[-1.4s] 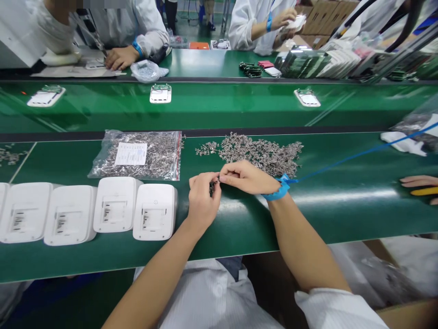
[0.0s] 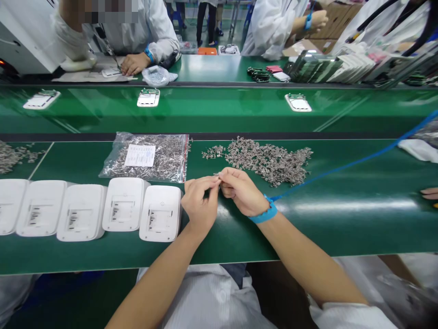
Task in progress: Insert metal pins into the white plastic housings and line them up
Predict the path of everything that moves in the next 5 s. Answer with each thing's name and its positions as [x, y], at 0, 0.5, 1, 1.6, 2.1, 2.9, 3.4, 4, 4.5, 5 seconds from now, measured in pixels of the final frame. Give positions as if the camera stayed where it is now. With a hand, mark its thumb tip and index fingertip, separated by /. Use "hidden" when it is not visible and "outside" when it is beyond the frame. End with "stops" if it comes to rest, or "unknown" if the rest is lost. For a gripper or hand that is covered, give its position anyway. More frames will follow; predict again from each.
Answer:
small metal pins: [218, 177] [215, 179] [218, 179] [221, 182] [215, 176] [219, 187] [217, 190] [222, 183] [220, 189] [218, 184]
left hand: [217, 181]/[218, 185] [216, 178]/[210, 176] [219, 179]/[214, 175] [219, 182]/[222, 184] [220, 177]/[220, 178] [216, 182]/[219, 183] [220, 192]/[225, 189] [218, 187]/[222, 187] [219, 188]/[222, 191] [214, 185]/[218, 185]
right hand: [218, 173]/[225, 182] [220, 179]/[218, 183] [221, 179]/[221, 183] [221, 171]/[226, 182] [220, 175]/[222, 182] [222, 189]/[227, 188] [229, 187]/[221, 194] [220, 182]/[233, 189] [225, 189]/[223, 193] [216, 184]/[226, 194]

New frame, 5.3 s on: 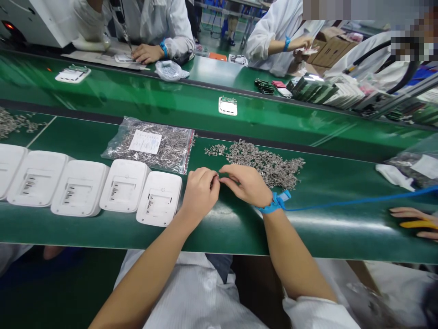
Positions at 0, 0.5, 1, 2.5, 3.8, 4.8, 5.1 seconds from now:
small metal pins: [218, 175] [218, 184] [223, 177] [215, 177] [220, 186] [220, 168] [220, 169]
left hand: [215, 177]/[218, 182] [220, 187]/[220, 190] [219, 180]/[221, 181] [215, 174]/[215, 177] [216, 176]/[221, 175] [212, 169]/[214, 168] [212, 170]/[215, 170]
right hand: [223, 178]/[219, 177] [227, 186]/[219, 188] [225, 176]/[230, 182] [217, 178]/[217, 170] [230, 173]/[233, 177] [226, 169]/[227, 167] [226, 170]/[228, 173]

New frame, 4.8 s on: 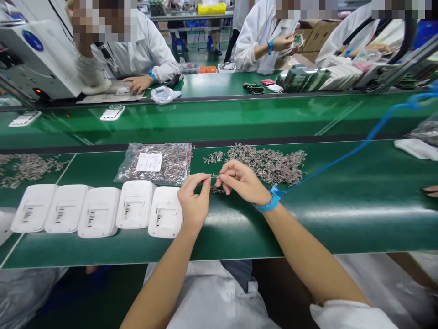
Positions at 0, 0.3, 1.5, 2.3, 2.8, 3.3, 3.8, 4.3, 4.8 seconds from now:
left hand: [209, 178]/[210, 177] [208, 179]/[210, 178] [209, 181]/[209, 182] [228, 186]/[221, 175] [216, 182]/[221, 188] [213, 184]/[215, 179] [214, 182]/[219, 185] stops
right hand: [220, 176]/[222, 174] [220, 177]/[224, 179] [218, 179]/[223, 176] [223, 178]/[224, 178] [223, 180]/[221, 179] [223, 184]/[217, 186] [226, 182]/[216, 183] [223, 183]/[212, 181] [224, 185]/[216, 186]

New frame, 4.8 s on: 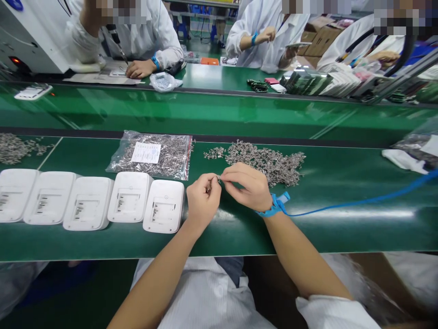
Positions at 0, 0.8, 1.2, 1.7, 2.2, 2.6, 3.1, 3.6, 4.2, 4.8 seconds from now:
small metal pins: [219, 178] [223, 182] [236, 182] [238, 189] [236, 184] [234, 185] [233, 181] [224, 176] [224, 178] [233, 178]
left hand: [216, 178]/[219, 180] [223, 183]/[216, 177] [232, 187]/[228, 184] [237, 189]/[231, 186] [234, 189]/[234, 186] [231, 190]/[231, 186] [232, 188]/[228, 184] [224, 182]/[219, 179] [226, 182]/[221, 173] [232, 181]/[225, 175]
right hand: [228, 180]/[221, 181] [233, 190]/[229, 187] [243, 185]/[244, 178] [246, 195]/[244, 195] [241, 190]/[239, 191] [239, 187]/[239, 178] [234, 184]/[237, 175] [234, 176]/[230, 175] [225, 187]/[229, 179] [235, 182]/[238, 178]

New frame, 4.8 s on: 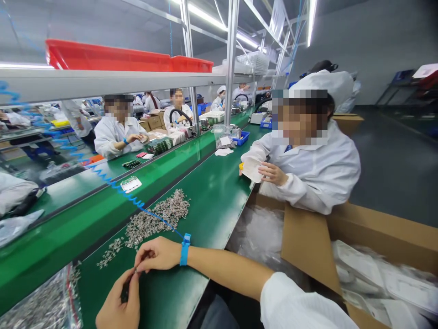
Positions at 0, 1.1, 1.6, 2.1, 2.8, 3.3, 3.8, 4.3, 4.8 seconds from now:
small metal pins: [136, 270] [132, 273] [131, 272] [126, 285] [136, 277] [138, 277] [138, 277] [146, 279] [147, 268]
right hand: [135, 274]/[138, 266] [134, 277]/[136, 271] [133, 272]/[136, 266] [128, 279]/[130, 280] [130, 273]/[138, 273] [141, 282]/[141, 277] [140, 278]/[141, 274] [149, 285]/[147, 276] [151, 271]/[149, 266]

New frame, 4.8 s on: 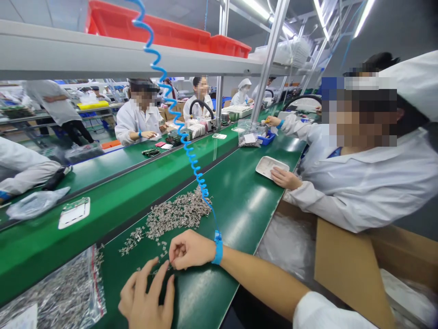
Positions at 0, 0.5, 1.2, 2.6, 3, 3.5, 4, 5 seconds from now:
small metal pins: [170, 265] [165, 274] [161, 276] [165, 275] [167, 273] [165, 272] hidden hidden
left hand: [168, 277]/[166, 264] [161, 281]/[162, 277] [162, 283]/[163, 278] [163, 281]/[164, 277] [165, 281]/[166, 277] [165, 280]/[164, 276] [205, 321]/[202, 299] unknown
right hand: [175, 269]/[172, 263] [164, 287]/[164, 274] [164, 275]/[162, 279] [168, 279]/[167, 277] [168, 280]/[169, 273] [169, 273]/[170, 270] [186, 259]/[185, 264] [202, 247]/[200, 252]

